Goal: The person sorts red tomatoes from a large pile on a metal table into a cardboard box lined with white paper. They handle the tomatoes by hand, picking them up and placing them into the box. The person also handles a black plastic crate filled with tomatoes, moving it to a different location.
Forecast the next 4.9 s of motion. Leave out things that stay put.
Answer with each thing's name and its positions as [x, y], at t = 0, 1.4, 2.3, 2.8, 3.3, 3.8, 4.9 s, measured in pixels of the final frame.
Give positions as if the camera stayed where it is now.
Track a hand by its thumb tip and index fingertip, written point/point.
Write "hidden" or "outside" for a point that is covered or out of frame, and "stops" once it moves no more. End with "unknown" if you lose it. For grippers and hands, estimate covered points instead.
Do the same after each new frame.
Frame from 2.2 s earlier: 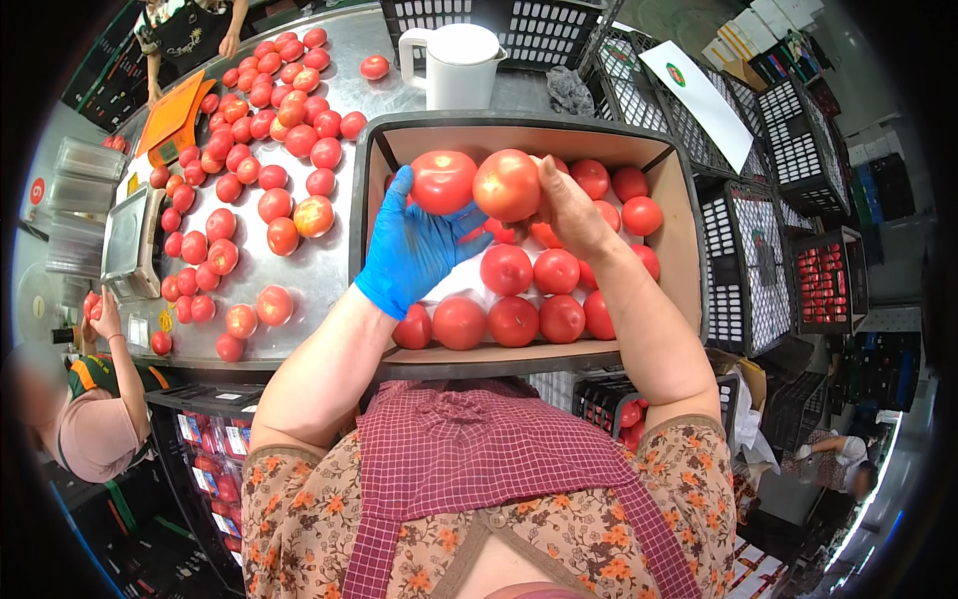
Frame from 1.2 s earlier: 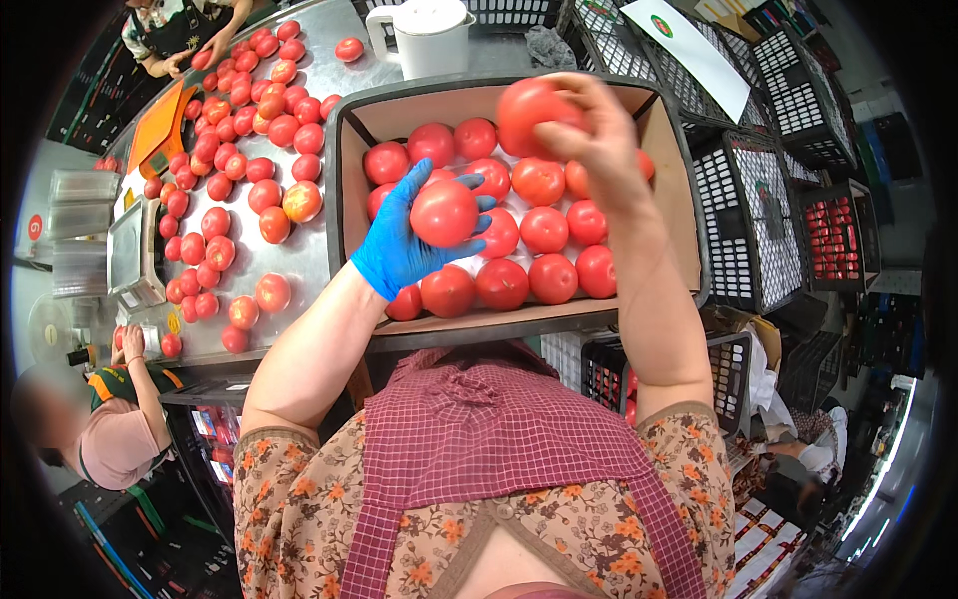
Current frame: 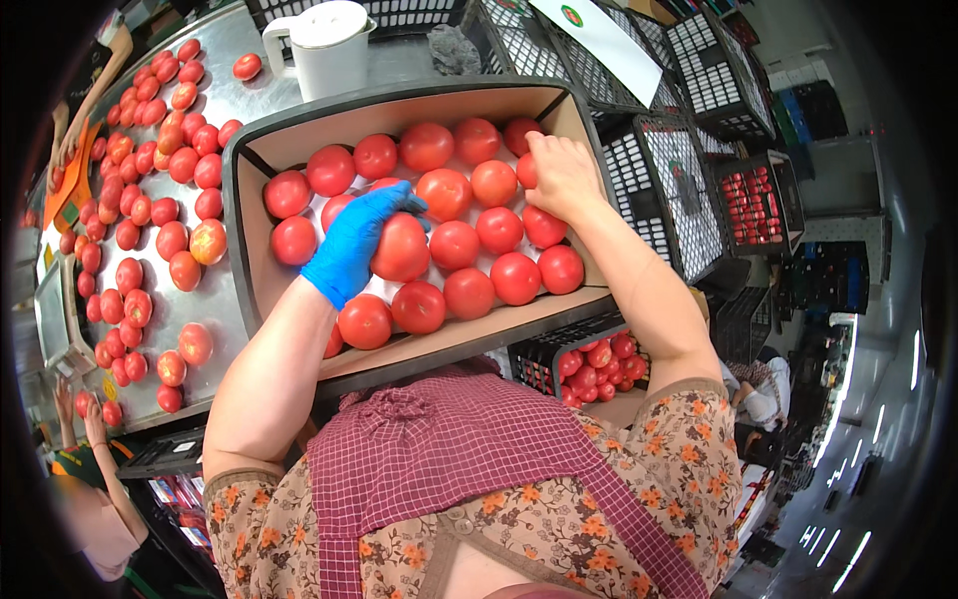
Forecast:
red tomato: [398, 247] [392, 234] [210, 245] [148, 318] hidden hidden hidden
red tomato: [531, 169] [398, 161] [159, 189] hidden hidden hidden hidden
red tomato: [493, 183] [489, 170] [228, 154] hidden hidden hidden hidden
orange-red tomato: [443, 195] [443, 195] [442, 192] [441, 180] [427, 192] [363, 195] [391, 248]
red tomato: [454, 244] [454, 244] [454, 244] [454, 244] [454, 244] [452, 247] [404, 175]
left hand: [406, 192]/[420, 201] [375, 160]/[414, 168] [140, 216]/[200, 148] [121, 323]/[132, 308] [392, 183]/[414, 173] [328, 166]/[356, 165] [373, 172]/[416, 177]
right hand: [534, 185]/[532, 144] [486, 160]/[489, 153] [455, 209]/[456, 164] [440, 170]/[436, 172] [457, 151]/[424, 203] [472, 253]/[434, 227] [479, 224]/[481, 199]

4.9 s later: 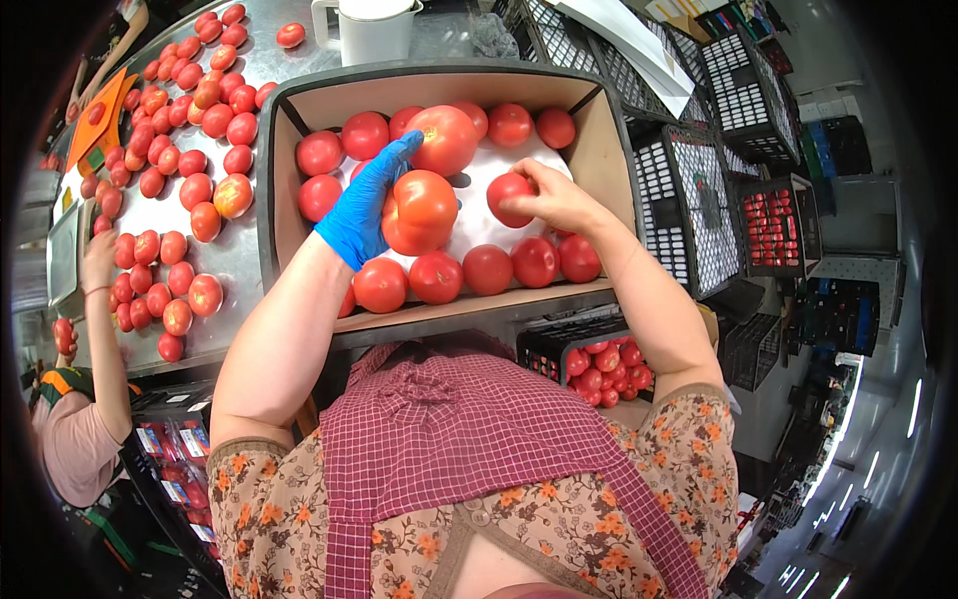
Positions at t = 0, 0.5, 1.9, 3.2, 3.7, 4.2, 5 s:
red tomato: [512, 199] [497, 164] hidden hidden hidden hidden hidden
red tomato: hidden hidden [428, 184] [416, 214] [427, 259] [398, 210] [391, 208]
red tomato: [568, 206] [568, 206] [568, 206] [556, 207] [464, 180] [397, 124] [371, 123]
red tomato: [470, 120] [470, 120] [470, 120] [470, 120] [470, 120] [459, 126] [453, 150]
left hand: [412, 132]/[451, 147] [397, 122]/[453, 140] [360, 165]/[370, 143] [396, 152]/[428, 169] [437, 185]/[456, 196] [376, 139]/[417, 140] [343, 131]/[410, 135]
right hand: [507, 202]/[510, 181] [507, 149]/[485, 165] [447, 140]/[415, 194] [567, 224]/[554, 179] [490, 221]/[472, 118] [452, 146]/[449, 104] [494, 108]/[463, 134]

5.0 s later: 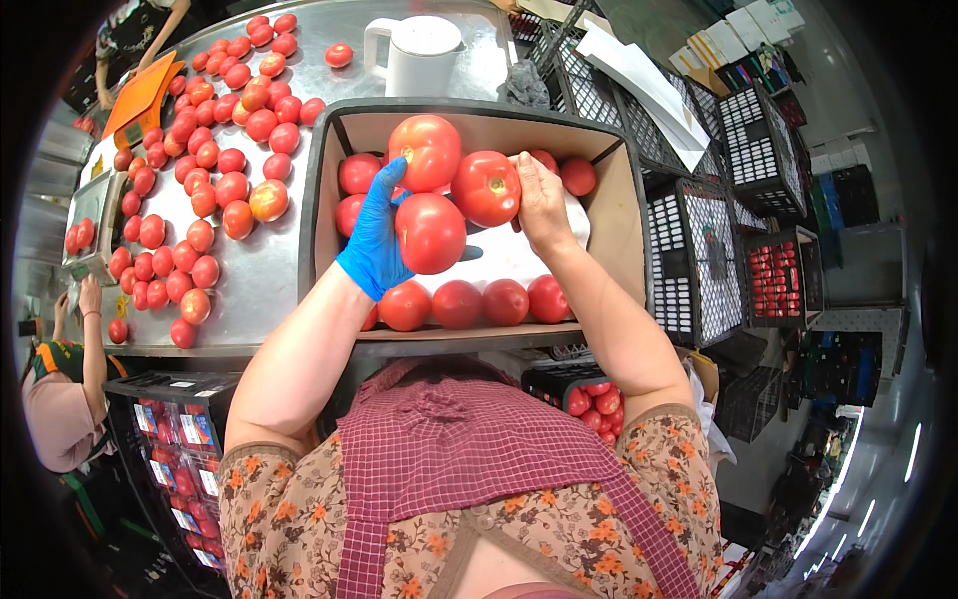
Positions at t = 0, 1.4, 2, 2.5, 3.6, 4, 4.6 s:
red tomato: [542, 162] [447, 179] [411, 210] [416, 220] [329, 183] [193, 236] hidden
red tomato: hidden hidden [458, 180] [430, 149] [322, 117] hidden hidden
red tomato: [446, 161] [446, 161] [446, 161] hidden [572, 183] [688, 391] hidden
left hand: [395, 156]/[451, 168] [416, 164]/[432, 154] [405, 159]/[417, 164] [411, 153]/[430, 165] [291, 133]/[336, 124] [161, 238]/[176, 229] [414, 160]/[421, 145]
right hand: [527, 153]/[497, 173] [481, 139]/[446, 181] [475, 159]/[450, 179] [447, 168]/[450, 143] [609, 177]/[565, 172] [698, 379]/[696, 379] [579, 183]/[569, 164]

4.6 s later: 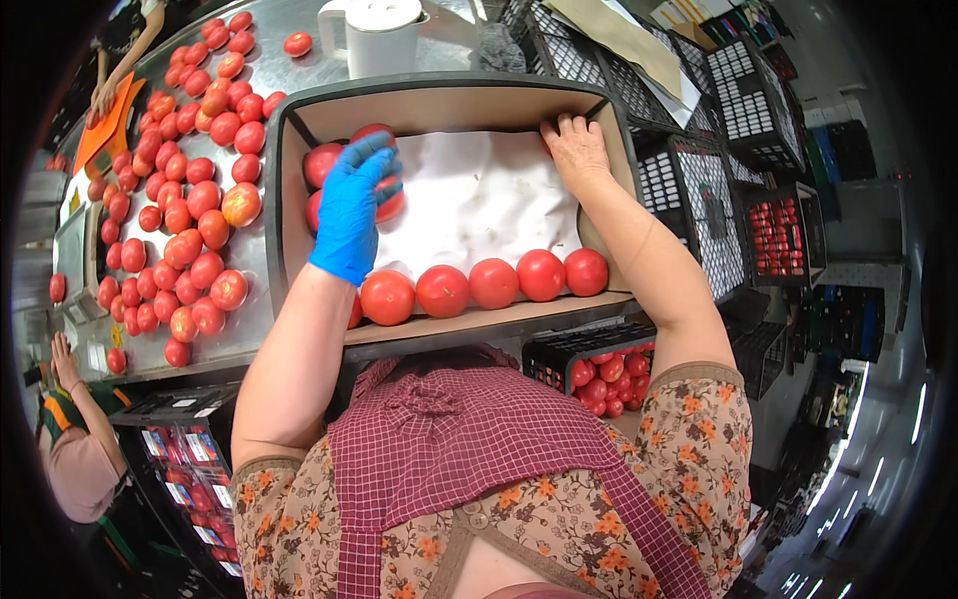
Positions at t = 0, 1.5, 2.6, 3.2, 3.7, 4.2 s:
red tomato: [557, 139] [416, 138] [417, 131] [409, 127] [455, 162] [678, 373]
red tomato: [373, 144] [348, 147] [409, 214] [410, 201] [423, 243] [415, 250]
red tomato: [388, 198] [388, 198] hidden [473, 160] [486, 225] [482, 202]
left hand: [378, 145]/[385, 127] [301, 122]/[334, 116] [409, 150]/[410, 120] [382, 123]/[430, 138] [412, 151]/[467, 182] [435, 170]/[479, 189]
right hand: [564, 147]/[552, 128] [406, 162]/[423, 115] [380, 209]/[373, 168] [509, 123]/[464, 161] [457, 183]/[462, 133] [680, 370]/[687, 348]

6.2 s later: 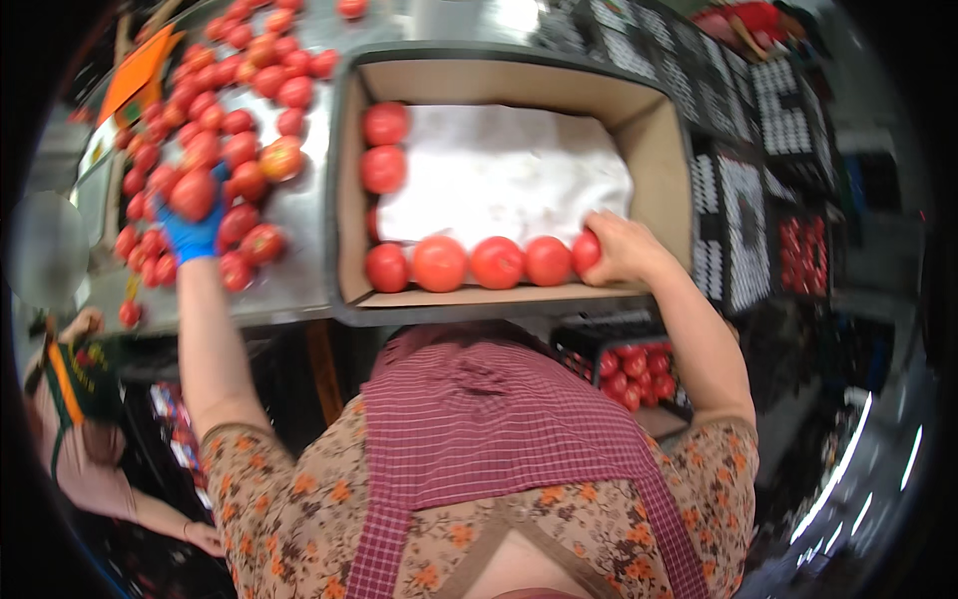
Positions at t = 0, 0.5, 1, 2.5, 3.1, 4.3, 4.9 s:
red tomato: [588, 252] [560, 206] [492, 187] [471, 194] [468, 203] hidden hidden
red tomato: [546, 261] [546, 261] [537, 258] [484, 117] [478, 121] hidden hidden
red tomato: [497, 262] [497, 262] [497, 262] [542, 181] [535, 169] hidden hidden
red tomato: [383, 168] [383, 168] [383, 168] [383, 168] [383, 168] [397, 158] [291, 119]
left hand: [159, 186]/[193, 158] [286, 123]/[302, 109] [473, 142]/[488, 153] [460, 116]/[486, 129] [452, 112]/[506, 137] [255, 150]/[246, 128] [315, 135]/[278, 102]
right hand: [592, 271]/[592, 232] [560, 245]/[569, 168] [542, 278]/[544, 233] [573, 173]/[537, 159] [590, 150]/[526, 179] [395, 169]/[402, 137] [398, 153]/[394, 106]

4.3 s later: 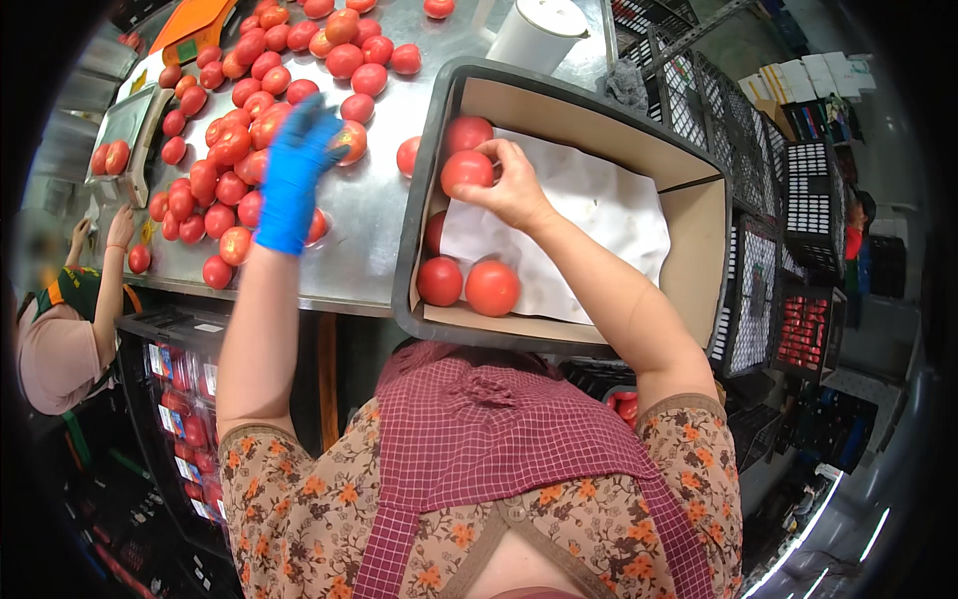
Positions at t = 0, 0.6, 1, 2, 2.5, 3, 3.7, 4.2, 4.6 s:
red tomato: [467, 174] [400, 105] [444, 199] hidden hidden hidden hidden hidden hidden
red tomato: [469, 135] [464, 139] [497, 147] hidden hidden hidden hidden hidden hidden
orange-red tomato: [491, 288] [491, 288] [491, 288] [499, 252] [441, 179] [413, 192] [377, 225] hidden hidden
red tomato: [440, 280] [440, 280] [440, 280] [440, 280] [440, 280] [480, 240] [406, 138] hidden hidden
white paper liner: [549, 225] [549, 225] [549, 225] [549, 225] [549, 225] [549, 225] [540, 229] [612, 235] [765, 301]
left hand: [329, 130]/[319, 104] [413, 136]/[373, 88] [411, 141]/[436, 140] [317, 132]/[321, 122] [455, 221]/[433, 142] [369, 155]/[411, 147] [373, 150]/[415, 159] [266, 113]/[235, 110] [314, 68]/[331, 64]
right hand: [464, 185]/[475, 154] [465, 168]/[471, 121] [524, 123]/[482, 156] [505, 248]/[486, 237] [463, 269]/[447, 249] [483, 256]/[468, 218] [613, 220]/[639, 206] [689, 240]/[692, 232] [768, 396]/[774, 386]

